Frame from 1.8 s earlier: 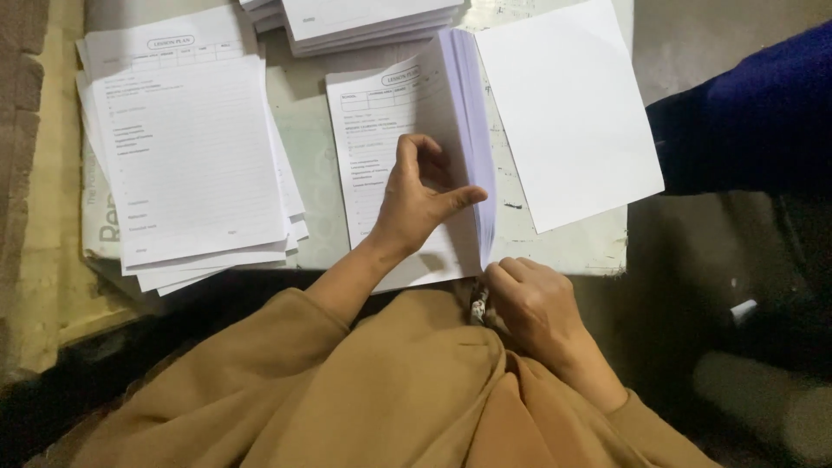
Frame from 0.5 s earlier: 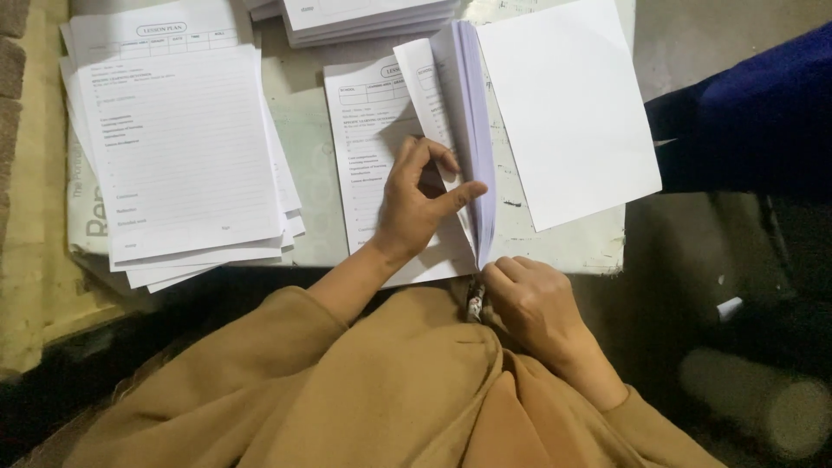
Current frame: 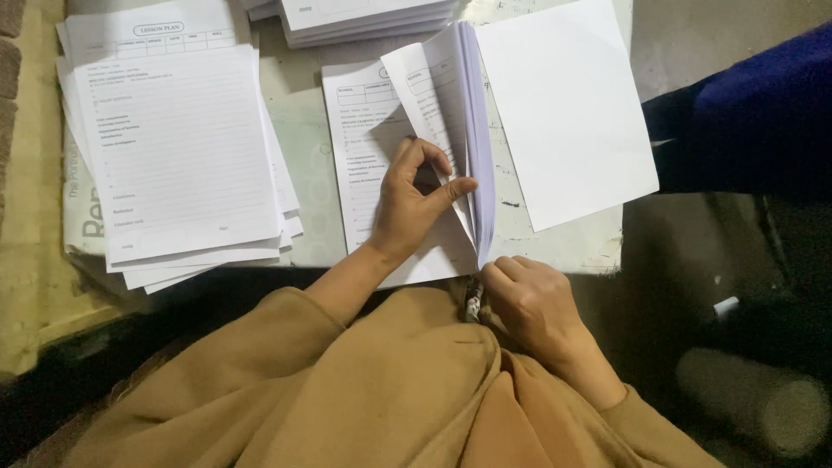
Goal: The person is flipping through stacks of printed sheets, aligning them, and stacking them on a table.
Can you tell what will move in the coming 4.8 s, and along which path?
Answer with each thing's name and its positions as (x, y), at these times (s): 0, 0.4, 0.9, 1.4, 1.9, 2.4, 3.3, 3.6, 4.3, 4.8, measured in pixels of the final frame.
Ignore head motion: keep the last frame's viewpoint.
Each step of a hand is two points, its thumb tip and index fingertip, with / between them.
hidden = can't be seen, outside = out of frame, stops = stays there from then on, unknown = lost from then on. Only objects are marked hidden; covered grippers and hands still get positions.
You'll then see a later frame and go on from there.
left hand: (476, 180)/(445, 172) (479, 184)/(454, 166) (464, 170)/(456, 154) (479, 180)/(450, 165) (485, 184)/(452, 168) (474, 178)/(455, 168) (470, 178)/(449, 172) (479, 182)/(445, 176) (440, 178)/(421, 137) (481, 177)/(456, 181)
right hand: (486, 285)/(493, 288) (488, 285)/(493, 289) (488, 284)/(494, 289) (488, 284)/(494, 290) (491, 285)/(495, 290) (488, 283)/(494, 290) (485, 285)/(493, 291) (487, 283)/(494, 290) (476, 278)/(504, 267) (480, 273)/(491, 287)

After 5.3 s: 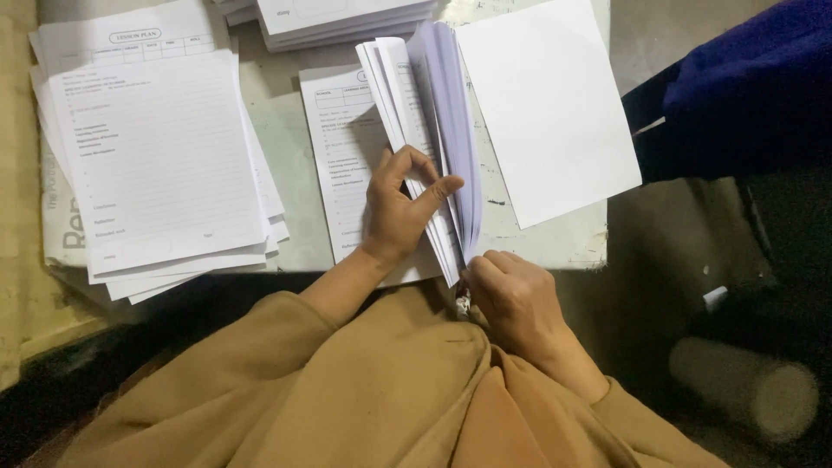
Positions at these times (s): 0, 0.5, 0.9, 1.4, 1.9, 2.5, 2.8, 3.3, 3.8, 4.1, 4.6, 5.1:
stack of printed lesson plan sheets: (411, 153) (412, 153) (411, 153) (411, 154) (411, 154) (411, 154) (411, 154) (411, 154) (412, 156) (413, 157) (398, 173) (394, 184)
left hand: (466, 179)/(434, 182) (460, 177)/(431, 166) (443, 164)/(440, 158) (434, 158)/(427, 146) (448, 169)/(425, 165) (459, 178)/(428, 169) (443, 165)/(423, 162) (456, 172)/(432, 170) (436, 164)/(418, 160) (441, 163)/(422, 159) (424, 163)/(418, 167) (409, 168)/(405, 116)
right hand: (470, 269)/(482, 290) (471, 274)/(480, 290) (472, 275)/(478, 291) (473, 278)/(478, 291) (472, 276)/(476, 291) (466, 277)/(476, 291) (469, 275)/(478, 290) (471, 275)/(478, 290) (473, 278)/(482, 291) (473, 276)/(481, 289) (466, 270)/(501, 257) (433, 197)/(445, 181)

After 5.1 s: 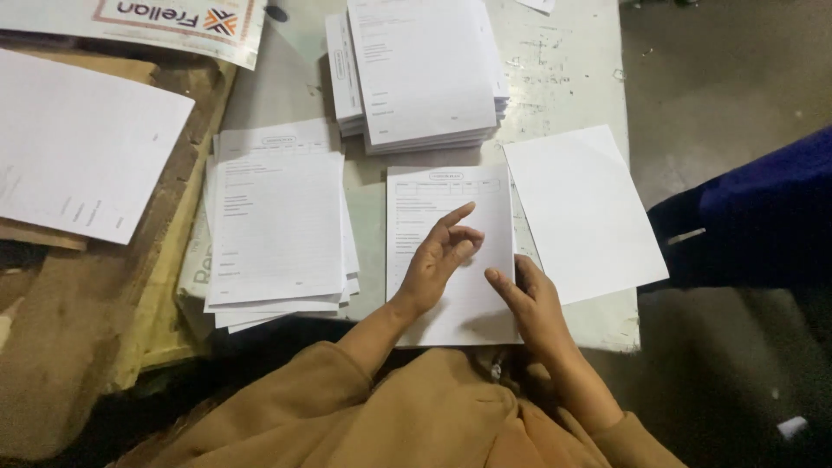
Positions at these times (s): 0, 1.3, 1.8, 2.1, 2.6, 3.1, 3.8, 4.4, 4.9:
stack of printed lesson plan sheets: (452, 256) (487, 258) (492, 262) (504, 263) (469, 326) stops
stack of printed lesson plan sheets: (421, 62) (429, 60) (434, 52) (442, 78) (475, 267) (472, 306) (483, 246) (472, 257) (477, 265)
left hand: (468, 243)/(468, 205) (385, 118)/(368, 120) (392, 89)/(382, 96) (384, 106)/(372, 88) (416, 305)/(404, 277) (419, 231)/(408, 152) (371, 196)/(371, 184) (374, 237)/(367, 226) (396, 239)/(379, 221)
right hand: (485, 267)/(493, 258) (505, 285)/(502, 265) (504, 286)/(499, 264) (507, 283)/(504, 260) (551, 256)/(523, 265) (516, 317)/(508, 281) (703, 327)/(575, 217) (539, 259)/(568, 232) (537, 261)/(566, 249)

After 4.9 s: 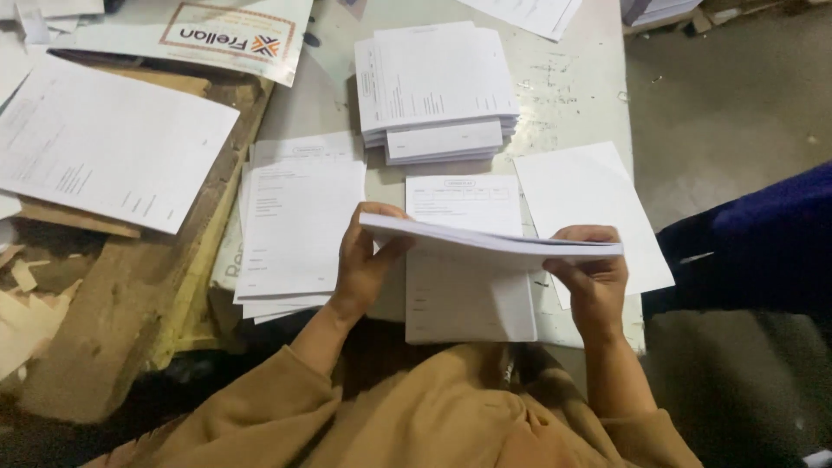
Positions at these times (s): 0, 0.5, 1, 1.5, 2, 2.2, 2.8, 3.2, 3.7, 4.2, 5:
stack of printed lesson plan sheets: (468, 268) (468, 268) (468, 268) (468, 268) (468, 268) (468, 268) (468, 268) (468, 268) (468, 268) (483, 252) (499, 277)
stack of printed lesson plan sheets: (487, 247) (488, 240) (466, 240) (470, 242) (476, 242) (470, 178) (438, 82) (435, 81) (439, 86) stops
left hand: (414, 233)/(399, 217) (422, 233)/(404, 221) (418, 239)/(403, 225) (404, 245)/(396, 225) (379, 197)/(372, 173) (330, 190)/(323, 182) (375, 216)/(367, 205) (374, 216)/(367, 207) (368, 216)/(364, 206) (474, 287)/(474, 266) (505, 368)/(507, 335)
right hand: (543, 255)/(569, 244) (538, 256)/(565, 243) (516, 247)/(523, 203) (572, 256)/(575, 248) (568, 247)/(566, 230) (554, 208)/(555, 193) (492, 113)/(500, 114) (492, 114)/(511, 119) (540, 278)/(548, 277) (535, 349)/(537, 342) (518, 325)/(520, 306)

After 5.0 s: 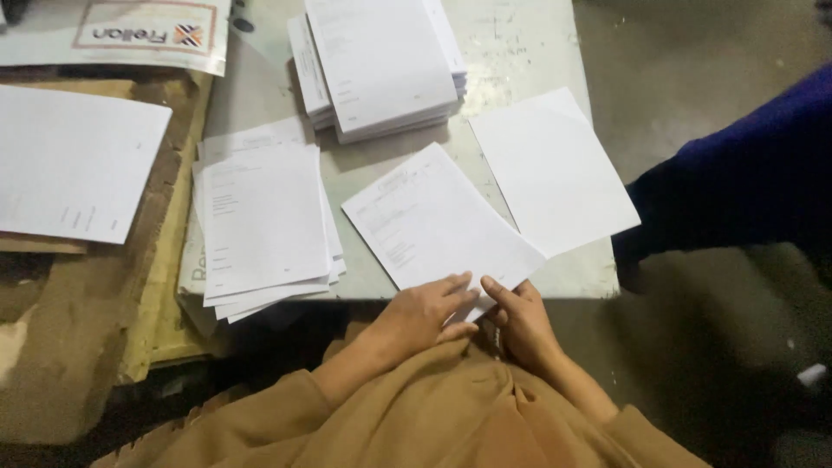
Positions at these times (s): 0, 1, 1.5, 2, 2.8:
stack of printed lesson plan sheets: (439, 234) (453, 261) (450, 256) (455, 265) (452, 248)
left hand: (477, 328)/(477, 295) (377, 234)/(367, 218) (385, 250)/(380, 232) (387, 249)/(380, 235) (385, 241)/(376, 225)
right hand: (485, 284)/(489, 266) (524, 272)/(533, 257) (509, 268)/(513, 261) (525, 272)/(539, 253) (557, 247)/(548, 242)

